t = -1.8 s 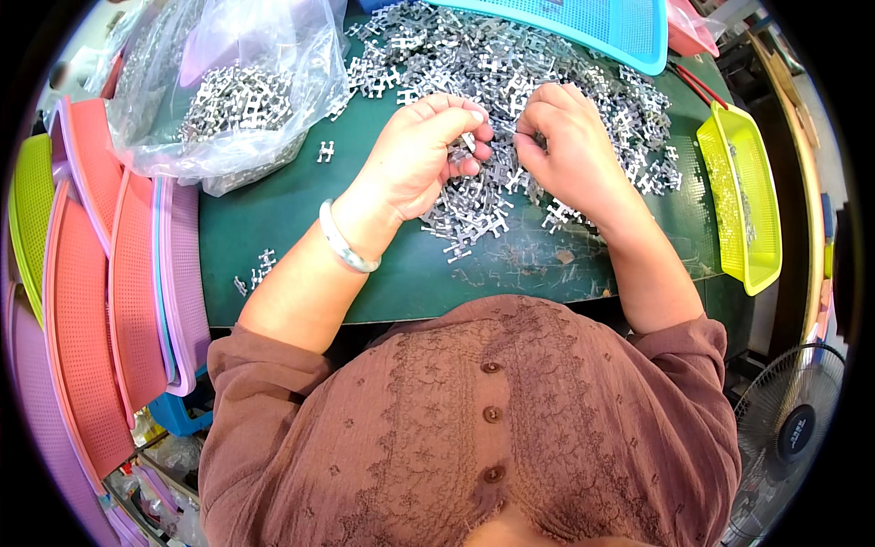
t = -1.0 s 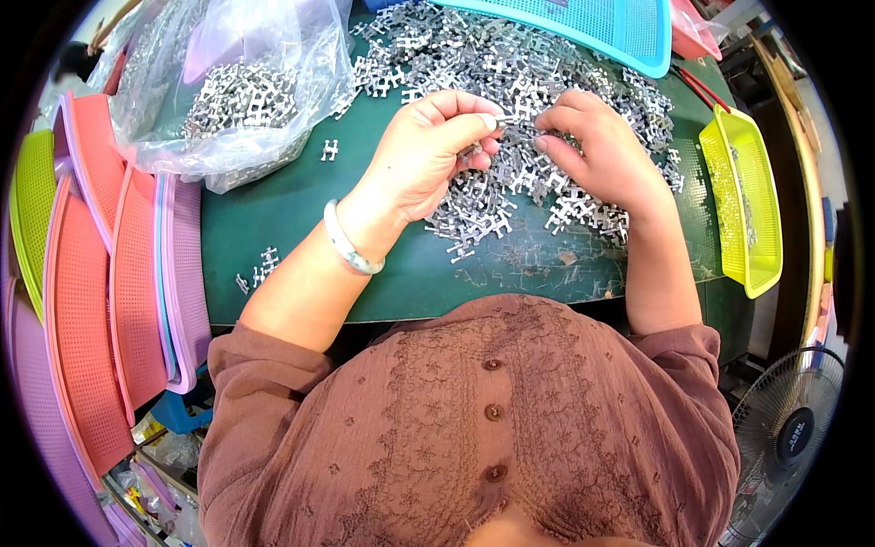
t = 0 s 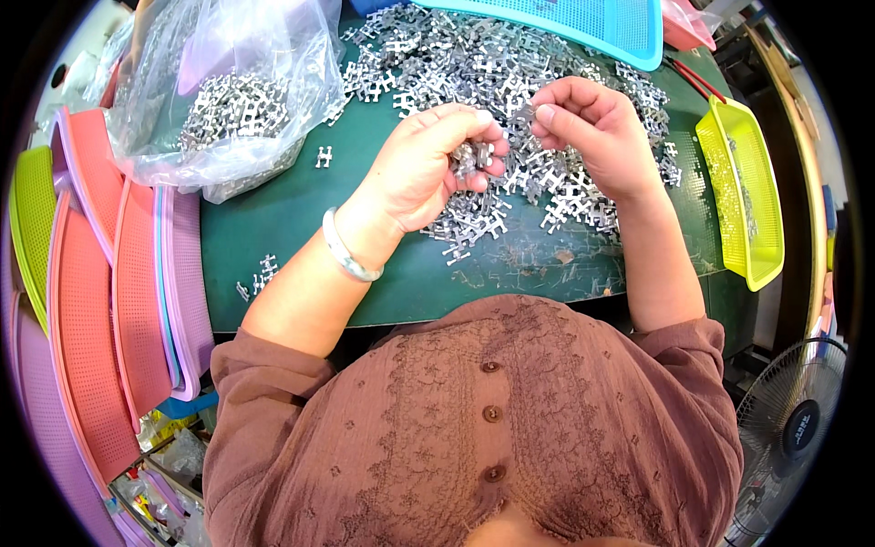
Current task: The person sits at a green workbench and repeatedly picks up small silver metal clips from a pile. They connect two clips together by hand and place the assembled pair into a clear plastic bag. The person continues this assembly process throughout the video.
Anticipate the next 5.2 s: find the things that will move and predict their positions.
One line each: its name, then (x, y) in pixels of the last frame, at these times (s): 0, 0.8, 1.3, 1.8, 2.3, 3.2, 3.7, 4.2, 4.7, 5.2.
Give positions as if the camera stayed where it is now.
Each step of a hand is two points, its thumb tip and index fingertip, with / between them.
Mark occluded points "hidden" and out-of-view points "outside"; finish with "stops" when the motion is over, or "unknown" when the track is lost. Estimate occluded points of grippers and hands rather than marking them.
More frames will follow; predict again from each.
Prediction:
handful of silver metal clips: (472, 157) (473, 168) (477, 164) (466, 152) (456, 141) (473, 166) (470, 173) (464, 159) (458, 148) (484, 170)
silver H-shaped metal clip: (526, 115) (509, 139) (511, 134) (509, 135) (474, 121) hidden hidden hidden hidden hidden
silver H-shaped metal clip: hidden hidden hidden hidden hidden (515, 124) (512, 137) (493, 127) (484, 132) hidden
left hand: (479, 111)/(496, 132) (494, 122)/(499, 132) (492, 128)/(505, 131) (493, 137)/(498, 119) (456, 116)/(479, 109) (492, 117)/(503, 130) (497, 136)/(496, 126) (486, 134)/(494, 116) (468, 117)/(487, 109) (504, 123)/(510, 132)
right hand: (542, 114)/(532, 108) (528, 148)/(522, 135) (529, 141)/(524, 124) (541, 132)/(531, 117) (548, 134)/(548, 128) (534, 119)/(529, 126) (540, 140)/(537, 125) (553, 143)/(553, 137) (536, 127)/(535, 120) (529, 114)/(521, 114)

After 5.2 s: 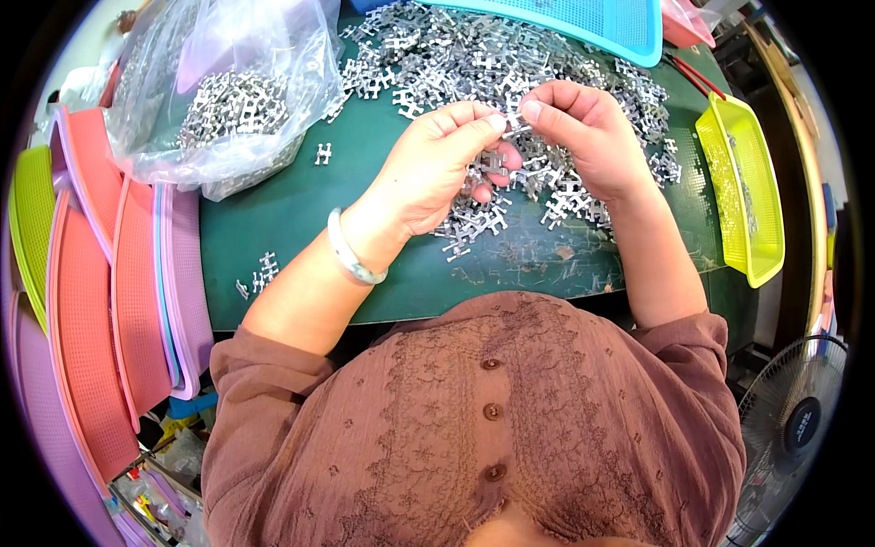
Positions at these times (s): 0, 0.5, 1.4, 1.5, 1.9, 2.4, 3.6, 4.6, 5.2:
handful of silver metal clips: (483, 165) (472, 167) (454, 142) (458, 146) (462, 159) (465, 164) (459, 139) hidden hidden
silver H-shaped metal clip: (513, 120) (507, 132) (463, 133) (467, 138) hidden hidden hidden hidden hidden
silver H-shaped metal clip: hidden hidden hidden hidden hidden hidden hidden (527, 111) (504, 121)
left hand: (502, 119)/(509, 127) (496, 134)/(499, 122) (461, 106)/(477, 110) (468, 111)/(480, 110) (485, 128)/(495, 120) (492, 131)/(500, 124) (501, 146)/(502, 128) (441, 84)/(452, 85) (484, 118)/(500, 130)
right hand: (528, 109)/(520, 110) (551, 116)/(546, 112) (550, 138)/(545, 131) (552, 140)/(548, 131) (555, 150)/(561, 141) (551, 158)/(563, 147) (549, 145)/(544, 126) (543, 110)/(534, 102) (534, 128)/(528, 111)

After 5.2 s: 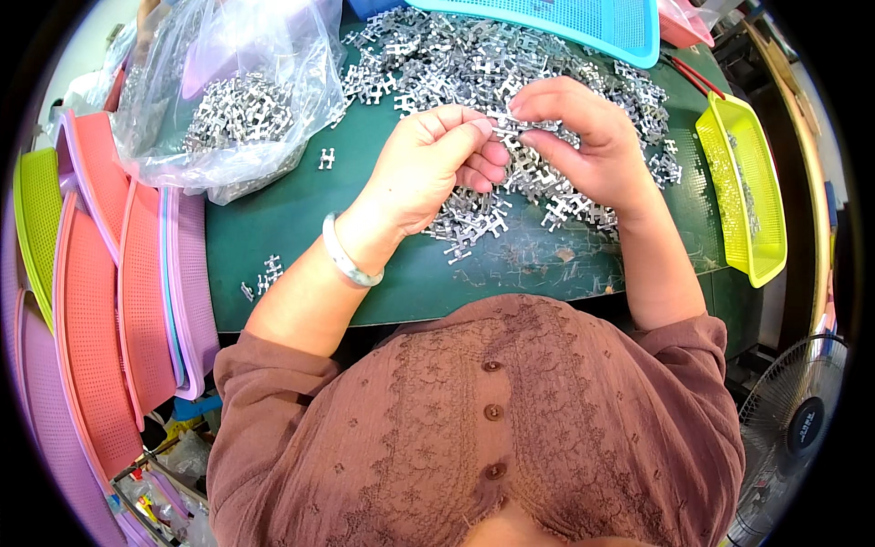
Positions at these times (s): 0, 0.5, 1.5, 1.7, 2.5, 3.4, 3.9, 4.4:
left hand: (483, 121)/(499, 133) (485, 126)/(500, 130) (477, 128)/(491, 122) (478, 113)/(495, 124) (484, 126)/(489, 127) (478, 112)/(493, 123) (477, 110)/(487, 112) (479, 112)/(487, 113)
right hand: (532, 130)/(526, 114) (559, 105)/(554, 95) (525, 101)/(528, 98) (526, 99)/(524, 103) (541, 116)/(541, 100) (527, 129)/(524, 118) stops

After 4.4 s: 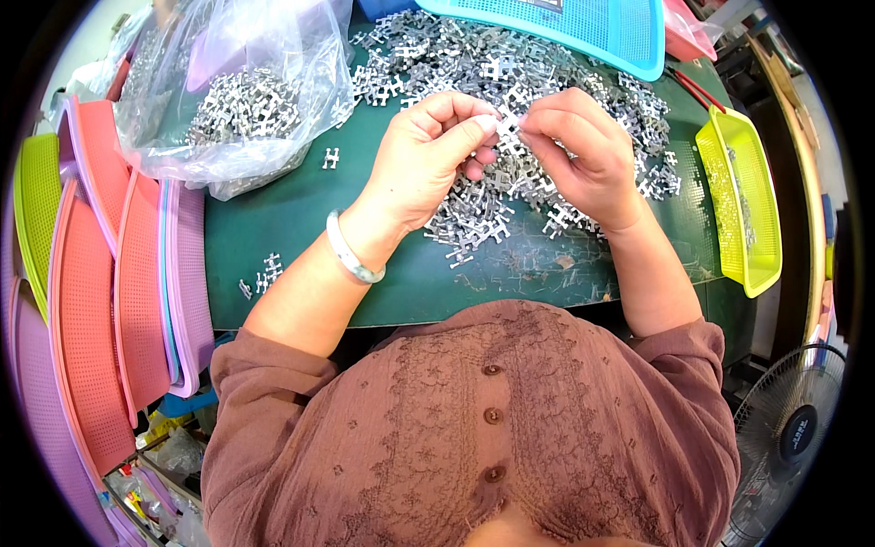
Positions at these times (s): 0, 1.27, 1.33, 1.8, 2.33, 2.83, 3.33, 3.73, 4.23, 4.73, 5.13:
silver H-shaped metal clip: (509, 127) (540, 111) (561, 100) hidden hidden hidden hidden hidden hidden hidden hidden
silver H-shaped metal clip: hidden hidden hidden hidden hidden (520, 149) (500, 148) (501, 147) (497, 141) (492, 139) hidden
silver H-shaped metal clip: hidden hidden hidden hidden hidden hidden hidden hidden hidden (518, 128) (524, 109)
left hand: (487, 118)/(495, 119) (483, 123)/(488, 141) (485, 122)/(489, 139) (506, 143)/(509, 155) (514, 154)/(518, 163) (515, 163)/(509, 149) (498, 164)/(491, 145) (496, 165)/(485, 144) (487, 152)/(489, 131) (485, 120)/(497, 149) (486, 136)/(487, 150)
right hand: (530, 136)/(530, 124) (557, 115)/(547, 114) (578, 108)/(569, 104) (754, 158)/(760, 151) (567, 177)/(570, 174) (535, 134)/(530, 137) (519, 145)/(528, 147) (522, 138)/(533, 137) (527, 138)/(531, 131) (528, 117)/(528, 134) (533, 104)/(536, 128)

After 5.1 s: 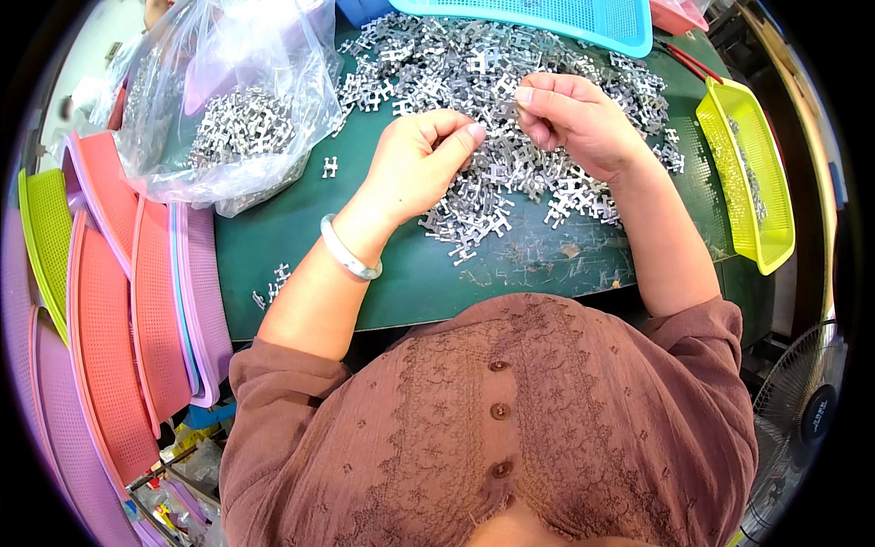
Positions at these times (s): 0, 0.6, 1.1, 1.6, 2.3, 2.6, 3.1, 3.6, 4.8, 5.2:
handful of silver metal clips: (446, 164) (444, 158) (459, 155) (465, 158) (455, 149) (454, 143) (434, 138) (422, 137) (448, 160) (429, 136)
silver H-shaped metal clip: (511, 100) (506, 96) (482, 141) (478, 122) (475, 117) (474, 112) hidden hidden hidden hidden
silver H-shaped metal clip: hidden hidden hidden hidden hidden hidden hidden hidden (490, 121) (440, 124)
left hand: (478, 131)/(481, 145) (446, 110)/(468, 120) (440, 109)/(459, 112) (453, 113)/(473, 117) (450, 108)/(458, 105) (448, 107)/(456, 98) (418, 93)/(446, 98) (428, 95)/(439, 94) (469, 120)/(475, 124) (418, 95)/(434, 102)
right hand: (520, 94)/(527, 118) (516, 91)/(526, 118) (498, 138)/(497, 130) (501, 129)/(498, 123) (509, 133)/(497, 117) (513, 130)/(498, 114) (512, 135)/(503, 121) (506, 151)/(504, 141) (507, 117)/(499, 113) (504, 147)/(510, 137)

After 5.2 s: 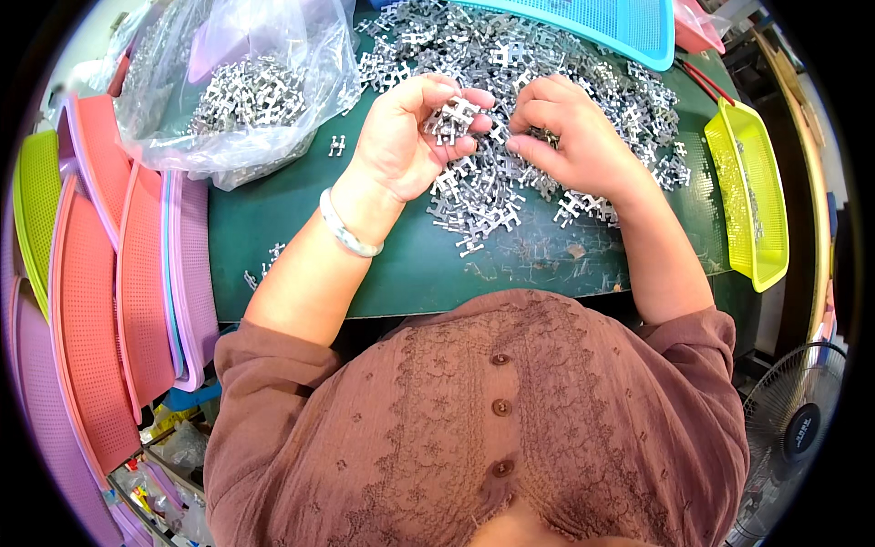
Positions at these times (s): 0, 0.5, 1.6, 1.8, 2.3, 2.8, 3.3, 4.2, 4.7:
handful of silver metal clips: (448, 122) (460, 139) (462, 139) (459, 137) (459, 140) (439, 117) (469, 145) hidden hidden
silver H-shaped metal clip: hidden (505, 108) (489, 107) (491, 107) (495, 121) (456, 102) hidden hidden hidden
left hand: (441, 79)/(457, 89) (479, 97)/(484, 110) (476, 112)/(482, 99) (472, 108)/(480, 96) (479, 111)/(484, 103) (431, 76)/(453, 84) (486, 105)/(491, 105) (320, 25)/(313, 5) (490, 109)/(501, 106)
right hand: (521, 141)/(528, 132) (531, 120)/(536, 121) (523, 137)/(517, 127) (519, 136)/(513, 123) (512, 134)/(513, 126) (525, 118)/(532, 110) (530, 115)/(533, 107) (538, 132)/(543, 124) (530, 125)/(533, 114)

